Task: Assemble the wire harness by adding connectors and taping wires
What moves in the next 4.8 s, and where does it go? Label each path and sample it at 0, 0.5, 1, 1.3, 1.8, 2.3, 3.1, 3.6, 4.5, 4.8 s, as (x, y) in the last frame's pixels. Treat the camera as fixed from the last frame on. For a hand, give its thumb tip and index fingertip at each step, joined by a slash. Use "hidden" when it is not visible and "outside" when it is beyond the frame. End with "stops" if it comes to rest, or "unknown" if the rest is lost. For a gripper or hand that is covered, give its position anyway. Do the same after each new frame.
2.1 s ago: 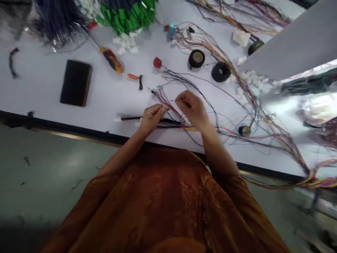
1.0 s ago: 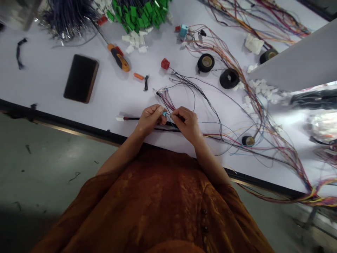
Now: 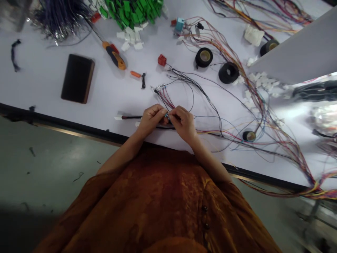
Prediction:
black tape roll with tan core: (204, 58) (204, 58) (204, 58) (200, 60) (144, 94) (140, 117) (153, 97) (152, 119) (164, 105) (165, 113)
wire branch with small light-blue connector: (167, 116) (144, 110) (122, 104) (122, 105) (122, 99) (125, 101) (123, 102) (125, 99) (120, 101) (138, 91)
left hand: (169, 110)/(165, 116) (139, 103)/(141, 106) (107, 97)/(117, 99) (114, 97)/(120, 99) (114, 94)/(122, 97) (116, 91)/(125, 95) (111, 96)/(122, 99) (131, 94)/(139, 104) (133, 103)/(142, 109) (156, 112)/(155, 111)
right hand: (171, 115)/(171, 120) (152, 112)/(154, 115) (197, 73)/(194, 77) (207, 55)/(209, 50) (140, 91)/(138, 85) (127, 121)/(131, 110) (149, 91)/(152, 90) (149, 126)/(149, 111) (166, 100)/(168, 92) (162, 113)/(165, 104)

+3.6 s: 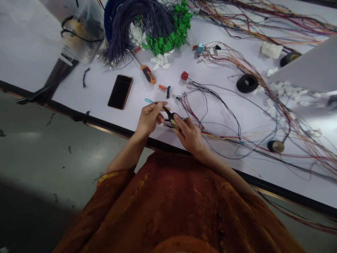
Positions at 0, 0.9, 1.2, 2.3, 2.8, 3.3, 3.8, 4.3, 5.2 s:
black tape roll with tan core: (176, 122) (186, 111) (187, 118) hidden (217, 113) stops
wire branch with small light-blue connector: (157, 105) (156, 105) (168, 98) (154, 100) (147, 110) (150, 104) (151, 115) stops
left hand: (162, 100)/(166, 109) (167, 106)/(170, 113) (181, 115)/(180, 115) (169, 108)/(164, 116) (169, 114)/(167, 116) (165, 111)/(157, 116) (182, 120)/(180, 116) (177, 121)/(179, 116) (178, 121)/(179, 117)
right hand: (173, 128)/(174, 115) (190, 106)/(189, 100) (185, 117)/(187, 110) (168, 140)/(172, 144) (191, 120)/(191, 118) (190, 128)/(183, 121) (213, 126)/(207, 119) (285, 107)/(279, 107) (267, 80)/(268, 81)

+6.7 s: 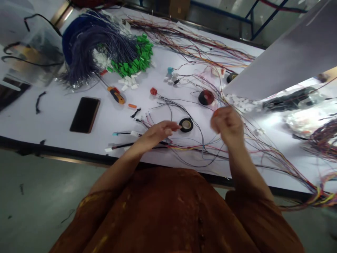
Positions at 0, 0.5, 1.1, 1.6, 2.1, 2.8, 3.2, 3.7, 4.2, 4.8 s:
red wire branch with orange connector: (212, 105) (145, 102) (118, 105) (122, 123) (128, 140) (148, 132) (144, 130) (144, 131) (148, 135) (130, 125)
left hand: (173, 129)/(178, 126) (137, 77)/(145, 89) (91, 84)/(109, 93) (118, 121)/(119, 126) (123, 138)/(128, 141) (143, 132)/(146, 132) (131, 125)/(135, 128) (130, 126)/(135, 130) (133, 130)/(136, 134) (115, 121)/(117, 124)
right hand: (213, 117)/(213, 117) (193, 148)/(191, 154) (216, 139)/(209, 141) (249, 126)/(241, 139) (243, 115)/(241, 123) (156, 96)/(159, 98) (141, 127)/(143, 129) (141, 131)/(143, 134) (142, 131)/(144, 136) (157, 131)/(158, 134)

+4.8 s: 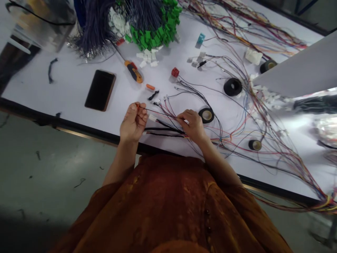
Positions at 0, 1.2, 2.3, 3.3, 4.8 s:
black tape roll with tan core: (206, 115) (151, 94) (144, 118) (154, 109) (165, 127)
red wire branch with orange connector: (144, 108) (133, 102) (132, 102) (134, 103) (131, 106)
left hand: (135, 102)/(138, 105) (126, 97)/(130, 101) (124, 92)/(126, 99) (130, 96)/(130, 100) (147, 105)/(151, 111)
right hand: (178, 119)/(177, 122) (148, 87)/(152, 83) (138, 126)/(137, 108) (143, 101)/(146, 99) (159, 123)/(159, 115)

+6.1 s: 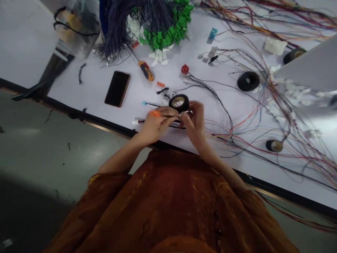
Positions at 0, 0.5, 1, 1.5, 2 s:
black tape roll with tan core: (179, 103) (183, 110) (181, 114) (200, 110) (215, 106)
red wire branch with orange connector: (161, 115) (158, 87) (164, 91) (154, 91) (143, 98)
left hand: (179, 117)/(178, 119) (175, 111)/(171, 116) (177, 115)/(171, 117) (171, 108)/(166, 114) (167, 108)/(164, 112)
right hand: (180, 114)/(183, 104) (176, 115)/(183, 99) (175, 121)/(176, 116) (166, 135)/(164, 140) (189, 115)/(190, 112)

